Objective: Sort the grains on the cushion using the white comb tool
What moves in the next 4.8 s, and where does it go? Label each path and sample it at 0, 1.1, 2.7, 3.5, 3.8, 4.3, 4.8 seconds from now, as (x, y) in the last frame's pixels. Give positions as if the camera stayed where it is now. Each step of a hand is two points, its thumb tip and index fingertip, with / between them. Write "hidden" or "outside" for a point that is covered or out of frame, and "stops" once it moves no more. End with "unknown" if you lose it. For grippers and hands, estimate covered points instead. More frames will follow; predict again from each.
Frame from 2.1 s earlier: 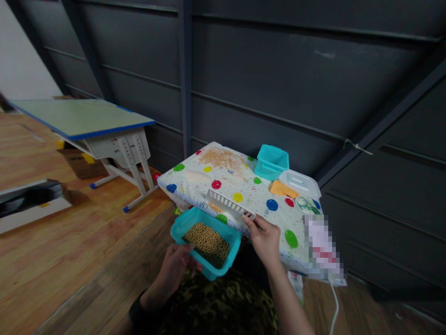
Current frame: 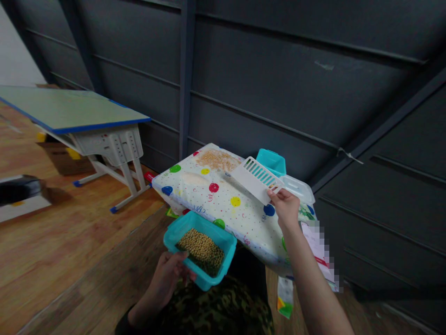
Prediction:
white slotted comb tool: (256, 181) (227, 186) hidden (245, 171) (248, 172) (249, 180) (246, 178)
right hand: (265, 189)/(265, 189) (237, 189)/(241, 190) unknown

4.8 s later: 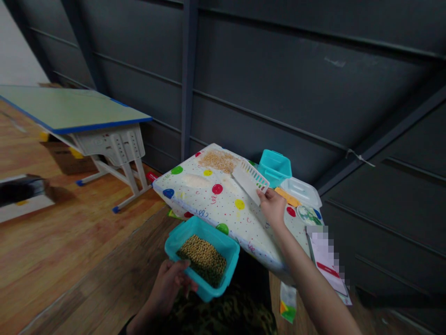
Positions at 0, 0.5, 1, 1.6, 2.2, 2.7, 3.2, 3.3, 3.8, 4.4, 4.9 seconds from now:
white slotted comb tool: (250, 181) (241, 181) (240, 182) (244, 187) (240, 211) (253, 189) (239, 178) (239, 177) (237, 179) (223, 179) (210, 176)
right hand: (258, 190)/(258, 198) (251, 188)/(255, 197) (252, 189)/(254, 195) (254, 193)/(255, 198) (257, 220)/(258, 226) (262, 199)/(261, 205) (249, 186)/(250, 195) (250, 187)/(251, 195) (249, 189)/(251, 197) (231, 190)/(230, 196) (221, 190)/(220, 197)

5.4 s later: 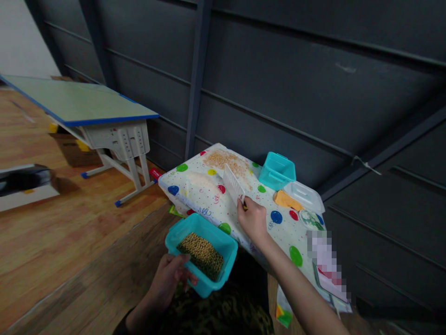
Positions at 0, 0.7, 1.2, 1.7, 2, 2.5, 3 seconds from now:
white slotted comb tool: (233, 185) (227, 177) (235, 191) (220, 174) (224, 169) (218, 174) (201, 180)
right hand: (239, 200)/(237, 207) (236, 190)/(236, 196) (247, 193)/(250, 192) (227, 176)/(234, 176) (232, 174)/(238, 176) (224, 190)/(220, 195) (213, 189)/(209, 193)

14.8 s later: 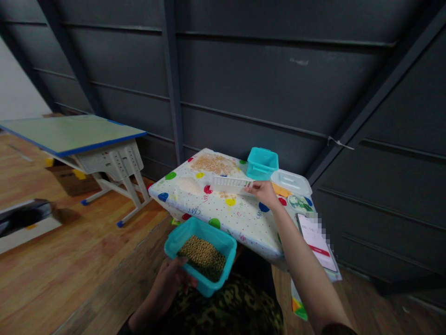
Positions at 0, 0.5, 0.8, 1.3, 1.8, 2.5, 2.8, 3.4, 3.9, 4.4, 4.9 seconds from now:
white slotted comb tool: (231, 185) (232, 191) (232, 192) (231, 196) (231, 195) (232, 201) (233, 202) (233, 204) (232, 206) stops
small cluster of soybeans: (227, 196) (226, 200) (226, 201) (226, 204) (224, 204) (223, 208) (222, 211) (222, 214) (220, 216) stops
right hand: (243, 187)/(253, 194) (245, 192)/(252, 200) (246, 195)/(251, 201) (246, 198)/(249, 205) (247, 200)/(247, 205) (249, 204)/(248, 208) (249, 206)/(251, 213) (249, 209)/(251, 216) (248, 211)/(250, 218) (247, 211)/(251, 221) (246, 212)/(251, 222)

